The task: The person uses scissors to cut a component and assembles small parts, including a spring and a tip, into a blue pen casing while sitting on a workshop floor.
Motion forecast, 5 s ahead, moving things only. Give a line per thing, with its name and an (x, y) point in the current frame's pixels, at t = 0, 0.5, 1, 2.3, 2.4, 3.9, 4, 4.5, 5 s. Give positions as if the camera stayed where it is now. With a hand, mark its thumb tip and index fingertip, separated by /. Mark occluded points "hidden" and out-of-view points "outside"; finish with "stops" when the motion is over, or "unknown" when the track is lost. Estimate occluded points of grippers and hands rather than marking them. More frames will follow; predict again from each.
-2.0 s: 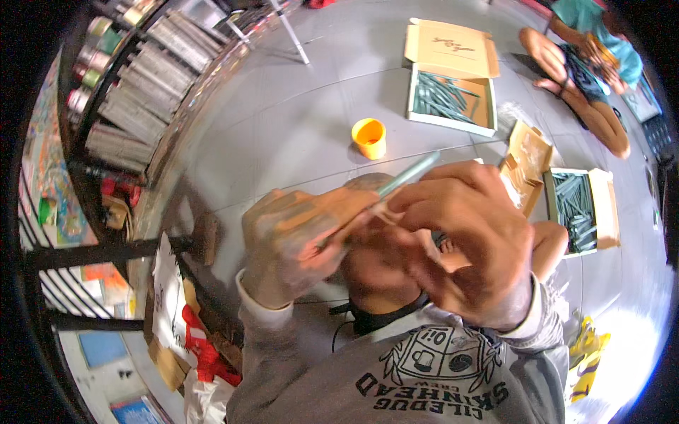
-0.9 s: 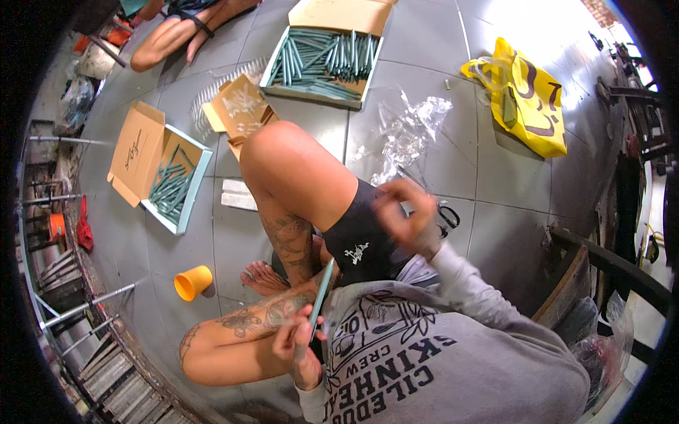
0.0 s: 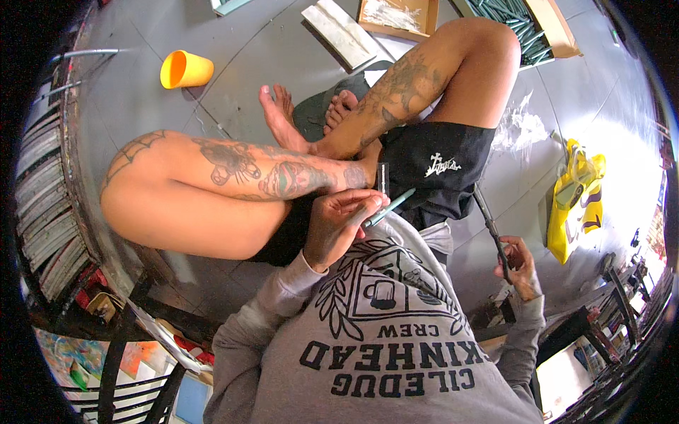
teal pen: (390, 207) (395, 216) (397, 213) (404, 214) (404, 214) (394, 171) (392, 184) (380, 216) (391, 170)
black scissors: (494, 233) (472, 248) (462, 237) (454, 229) (454, 226) hidden hidden hidden hidden
clear sticker strip: (383, 178) (393, 191) (391, 197) (388, 185) (388, 185) hidden hidden hidden hidden
left hand: (377, 198)/(382, 199) (382, 210)/(387, 209) (378, 218)/(385, 213) (391, 241)/(365, 180) (391, 243)/(366, 182) (366, 237)/(369, 210) (371, 238)/(372, 212) (367, 250)/(371, 211) (342, 215)/(369, 205)
right hand: (492, 272)/(502, 242) (495, 311)/(493, 251) (484, 293)/(477, 234) (477, 276)/(473, 228) (477, 275)/(474, 227) (422, 217)/(407, 188) (409, 216)/(377, 190) (393, 222)/(385, 201) (471, 190)/(467, 191)

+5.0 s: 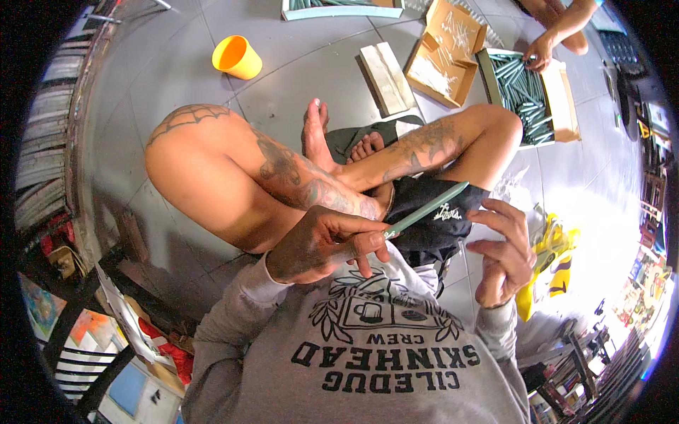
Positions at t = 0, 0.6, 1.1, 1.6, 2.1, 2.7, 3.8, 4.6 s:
teal pen: (424, 211) (410, 225) (397, 195) (384, 219) (385, 226) (385, 232) (387, 251) (378, 227)
left hand: (381, 238)/(396, 235) (381, 245)/(399, 218) (361, 206)/(373, 182) (367, 183)/(374, 177) (374, 174)/(378, 173) (374, 173)/(382, 172) (375, 165)/(397, 172) (360, 144)/(378, 163)
right hand: (481, 238)/(477, 238) (406, 232)/(418, 222) (410, 211)/(404, 209) (409, 197)/(392, 181) (396, 190)/(396, 183) (398, 191)/(399, 185) (392, 211)/(399, 196) (386, 235)/(389, 234)

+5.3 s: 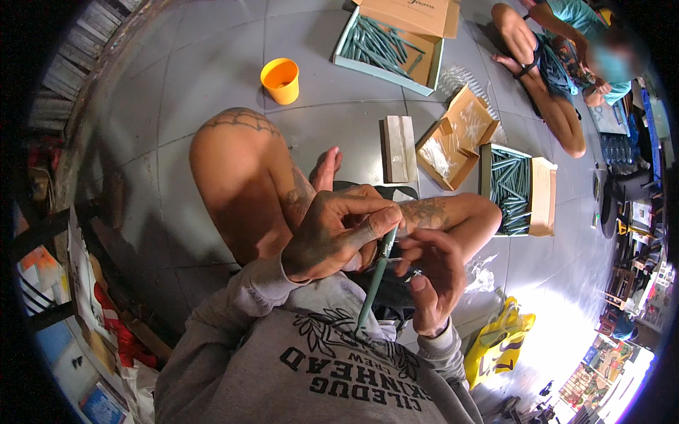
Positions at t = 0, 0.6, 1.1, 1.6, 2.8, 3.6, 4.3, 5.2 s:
teal pen: (376, 279) (384, 285) (379, 292) (373, 288) (387, 283) (384, 285) (384, 284) (360, 276)
left hand: (392, 217)/(390, 225) (417, 234)/(415, 221) (420, 242)/(416, 230) (420, 238)/(416, 230) (404, 224)/(405, 230) (398, 209)/(408, 233) (394, 209)/(412, 214) (362, 198)/(373, 218)
right hand: (417, 269)/(417, 237) (395, 271)/(402, 250) (403, 265)/(403, 264) (402, 264)/(397, 262) (410, 256)/(416, 243) (400, 267)/(407, 260) (401, 272)/(403, 267) (366, 296)/(367, 292)

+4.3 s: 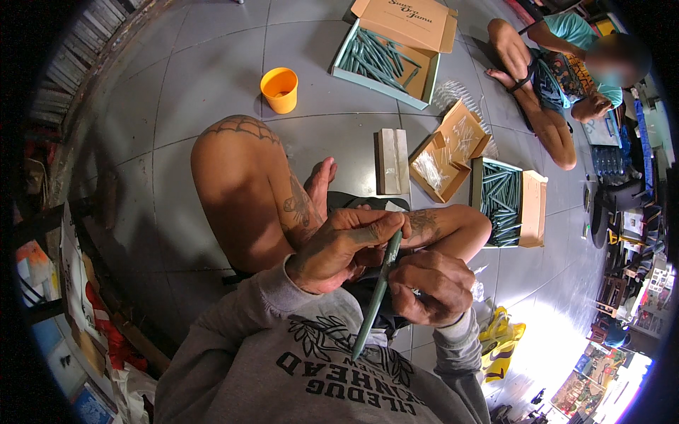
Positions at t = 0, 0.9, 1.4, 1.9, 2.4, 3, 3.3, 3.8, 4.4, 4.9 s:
teal pen: (378, 291) (354, 283) (344, 308) (346, 312) (328, 293) (280, 196) (293, 205) (407, 207) (547, 298) (534, 284)
clear sticker strip: hidden hidden hidden hidden hidden (371, 255) (369, 246) (422, 275) (543, 339) (538, 327)
left hand: (389, 219)/(406, 224) (358, 209)/(368, 227) (348, 264)/(351, 278) (353, 302)/(363, 295) (327, 314)/(345, 320) (287, 221)/(305, 225) (301, 224)/(310, 228) (406, 243)/(408, 240) (537, 334)/(549, 314) (532, 322)/(530, 308)
right hand: (395, 279)/(397, 275) (360, 303)/(362, 299) (477, 251)/(473, 254) (476, 269)/(485, 265) (430, 249)/(435, 246) (398, 266)/(400, 260) (303, 198)/(307, 185) (480, 274)/(478, 274) (547, 346)/(544, 345) (544, 332)/(542, 330)

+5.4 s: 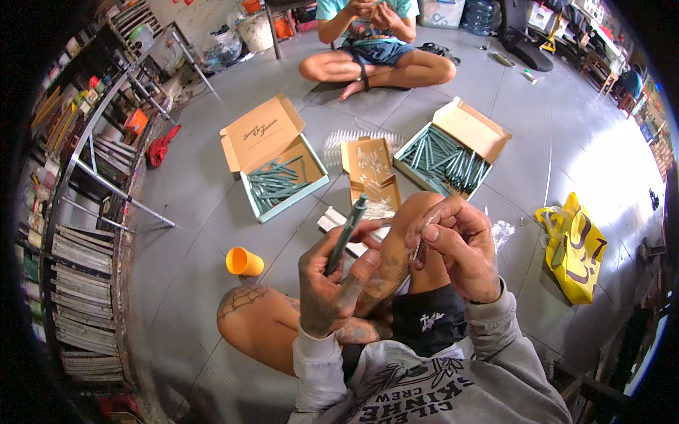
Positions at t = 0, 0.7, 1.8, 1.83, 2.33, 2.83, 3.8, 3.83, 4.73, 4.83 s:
teal pen: (346, 234) (486, 239) (388, 216) (379, 215) (328, 221) (326, 244) (322, 251) (327, 255) (310, 238) (308, 236)
clear sticker strip: (422, 238) (588, 273) (421, 249) (416, 247) (372, 251) (371, 252) (365, 247) (365, 247) (356, 239) (355, 237)
left hand: (383, 258)/(379, 241) (482, 247)/(474, 248) (420, 234)/(420, 232) (412, 234)/(413, 233) (366, 242)/(365, 238) (356, 239)/(358, 240) (357, 240)/(347, 230) (359, 241)/(348, 230) (348, 239)/(346, 234) (347, 238)/(345, 233)
right hand: (429, 229)/(429, 227) (599, 276)/(593, 261) (428, 249)/(428, 248) (420, 249)/(420, 247) (385, 235)/(383, 225) (380, 240)/(382, 232) (376, 241)/(381, 231) (376, 241)/(381, 231) (367, 241)/(360, 224) (368, 240)/(362, 227)

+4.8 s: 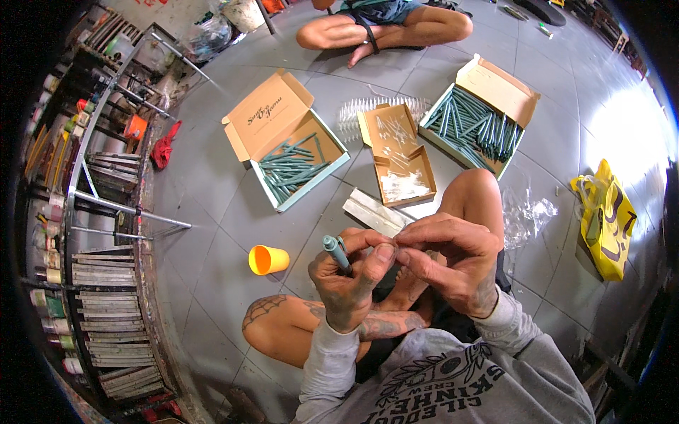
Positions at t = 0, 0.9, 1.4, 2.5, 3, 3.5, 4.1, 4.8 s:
teal pen: (337, 252) (333, 284) (315, 221) (344, 215) (349, 247) (341, 251) (344, 252) (351, 251)
clear sticker strip: (395, 248) (389, 241) (386, 238) (399, 250) (389, 261) (379, 272) (374, 269) (385, 264)
left hand: (386, 250)/(382, 242) (374, 246)/(363, 239) (345, 246)/(347, 220) (376, 241)/(368, 216) (358, 266)/(354, 242) (353, 270)/(346, 242) (336, 263)/(343, 245) (355, 277)/(357, 252)
right hand: (413, 254)/(403, 237) (393, 267)/(388, 249) (400, 233)/(395, 229) (406, 241)/(400, 243) (399, 264)/(392, 263) (392, 278)/(394, 274) (392, 273)/(393, 272) (404, 267)/(405, 263)

